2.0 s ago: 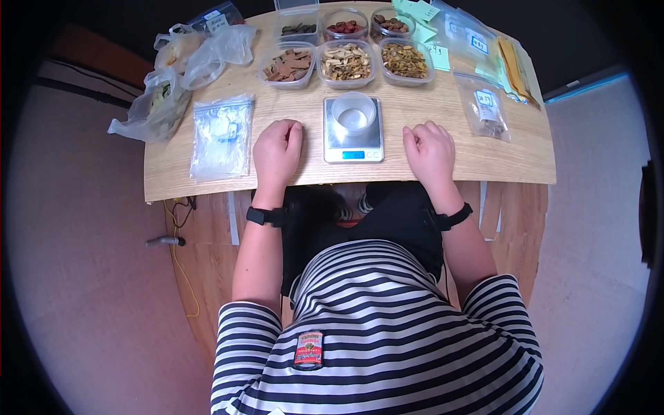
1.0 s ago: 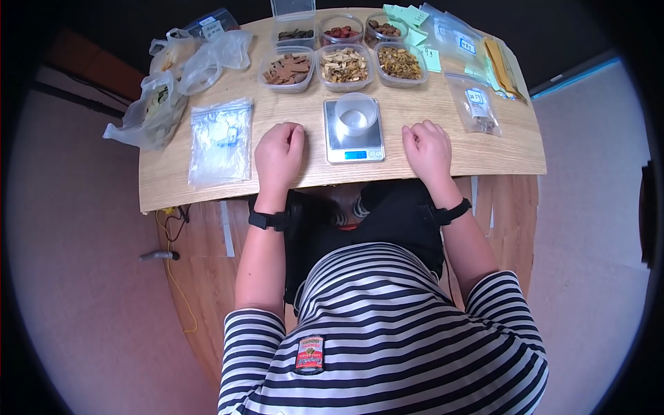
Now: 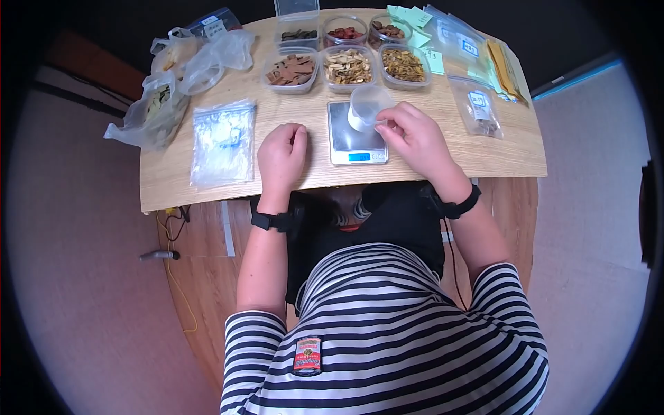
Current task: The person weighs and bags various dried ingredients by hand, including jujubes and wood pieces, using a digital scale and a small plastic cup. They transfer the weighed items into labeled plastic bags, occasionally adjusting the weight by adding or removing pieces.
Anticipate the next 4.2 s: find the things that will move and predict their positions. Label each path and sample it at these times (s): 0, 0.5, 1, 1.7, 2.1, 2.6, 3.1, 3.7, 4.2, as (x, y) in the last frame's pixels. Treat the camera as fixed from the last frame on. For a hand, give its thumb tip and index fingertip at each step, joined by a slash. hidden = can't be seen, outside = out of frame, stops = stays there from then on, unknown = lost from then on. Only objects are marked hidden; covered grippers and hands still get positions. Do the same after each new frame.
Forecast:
pinch of brown bark pieces: hidden hidden hidden hidden hidden (291, 61) (338, 63) (362, 107) (357, 120)
right hand: (380, 130)/(381, 121) (389, 136)/(387, 123) (401, 135)/(403, 138) (386, 78)/(388, 76) (293, 72)/(302, 59) (291, 64)/(291, 57) (334, 72)/(339, 73) (366, 110)/(362, 102) (409, 113)/(409, 115)

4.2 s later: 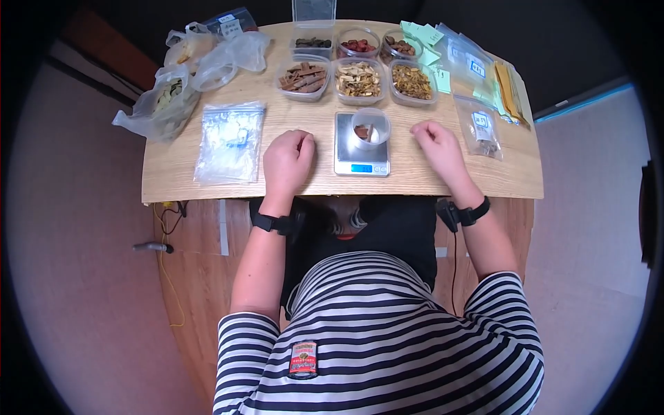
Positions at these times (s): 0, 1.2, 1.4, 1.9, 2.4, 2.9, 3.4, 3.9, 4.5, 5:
small clear plastic cup: (368, 129) (368, 129) (368, 129) (364, 120) (341, 120) (346, 127) (348, 127) (349, 127) (360, 133) (360, 133)
pinch of brown bark pieces: (363, 132) (363, 132) (363, 132) (357, 125) (341, 126) (347, 132) (348, 132) (348, 132) (356, 137) (356, 137)
left hand: (310, 136)/(308, 141) (311, 137)/(307, 139) (311, 136)/(308, 139) (337, 146)/(322, 121) (355, 144)/(335, 108) (353, 149)/(335, 111) (355, 150)/(336, 112) (355, 150)/(337, 112) (364, 156)/(342, 111) (323, 130)/(320, 103)
right hand: (413, 129)/(413, 131) (404, 147)/(406, 144) (400, 150)/(401, 127) (379, 142)/(377, 133) (385, 182)/(391, 159) (381, 190)/(387, 170) (382, 189)/(389, 168) (380, 187)/(389, 164) stops

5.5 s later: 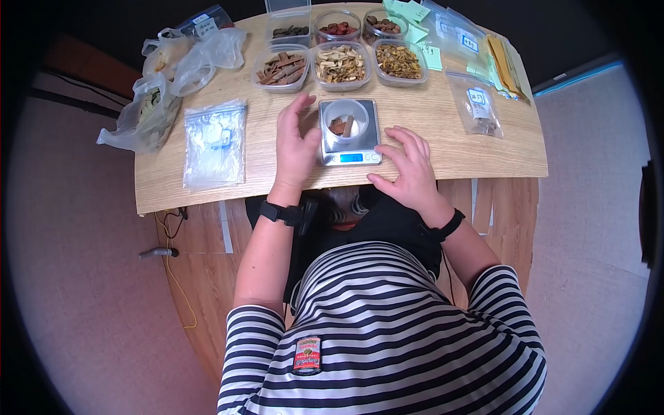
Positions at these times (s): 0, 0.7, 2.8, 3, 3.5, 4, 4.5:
small clear plastic cup: (345, 121) (328, 114) (347, 119) stops
left hand: (328, 130)/(306, 95) (336, 136)/(308, 98) (300, 120)/(292, 91) (300, 120)/(292, 90) (302, 121)/(294, 90) (325, 131)/(303, 93) (343, 139)/(313, 95)
right hand: (371, 176)/(379, 148) (371, 180)/(371, 159) (371, 179)/(378, 150) stops

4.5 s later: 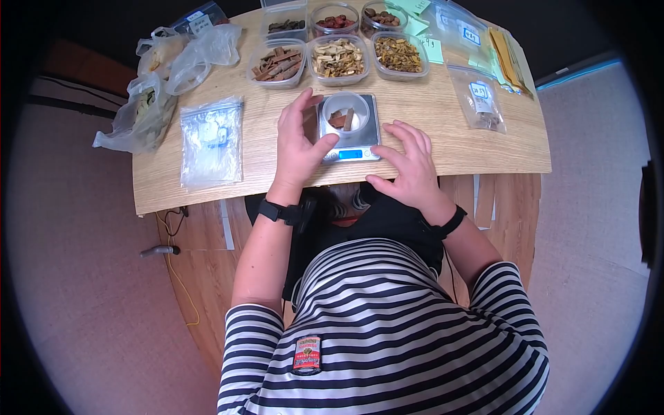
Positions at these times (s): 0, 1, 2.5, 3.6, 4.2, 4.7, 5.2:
small clear plastic cup: (345, 115) (316, 103) (343, 114) (343, 114) (343, 114) (343, 114) (375, 98)
pinch of brown bark pieces: (340, 119) (317, 110) (338, 119) (339, 118) (339, 118) (339, 118) (370, 100)
left hand: (341, 135)/(309, 91) (335, 126)/(291, 83) (346, 137)/(317, 88) (287, 108)/(306, 116) (291, 107)/(307, 112) (316, 147)/(308, 128) (317, 151)/(312, 129)
right hand: (371, 177)/(377, 151) (334, 189)/(338, 160) (382, 138)/(384, 121) unknown

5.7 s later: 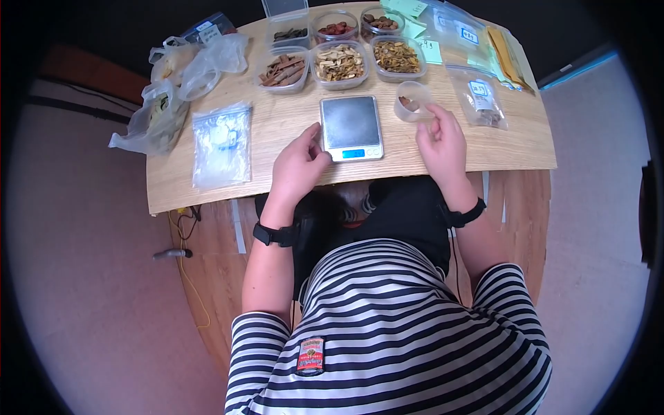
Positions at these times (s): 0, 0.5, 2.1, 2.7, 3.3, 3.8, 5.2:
left hand: (324, 155)/(316, 128) (326, 156)/(314, 125) (330, 153)/(313, 121) (303, 126)/(305, 128) (307, 130)/(307, 130) (307, 129)/(307, 128) (311, 136)/(310, 130)
right hand: (419, 124)/(423, 111) (402, 142)/(403, 130) (379, 165)/(382, 149) (378, 165)/(381, 148) (378, 165)/(382, 149) (376, 166)/(380, 153) (375, 169)/(384, 150)

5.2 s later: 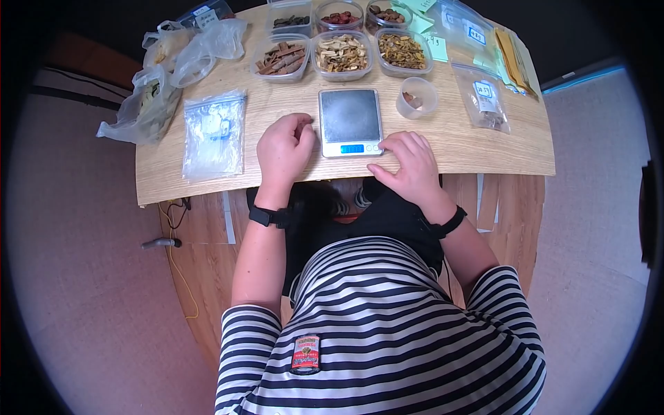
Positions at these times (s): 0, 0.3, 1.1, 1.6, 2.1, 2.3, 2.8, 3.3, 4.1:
small clear plastic cup: (416, 98) (416, 98) (416, 98) (416, 98) (416, 98) (416, 98) (416, 98) (390, 94) (353, 109)
pinch of brown bark pieces: (412, 100) (412, 100) (412, 100) (412, 100) (412, 100) (412, 100) (412, 100) (386, 96) (349, 112)
left hand: (308, 128)/(308, 122) (328, 146)/(312, 116) (330, 151)/(309, 112) (332, 152)/(310, 111) (322, 135)/(303, 108) (300, 120)/(294, 113) (298, 120)/(299, 116) stops
right hand: (374, 166)/(384, 147) (374, 165)/(384, 146) (373, 166)/(383, 144) (373, 165)/(384, 145) (373, 166)/(383, 145) (375, 166)/(385, 145) (405, 140)/(417, 120) (395, 120)/(400, 110) (409, 123)/(415, 130)

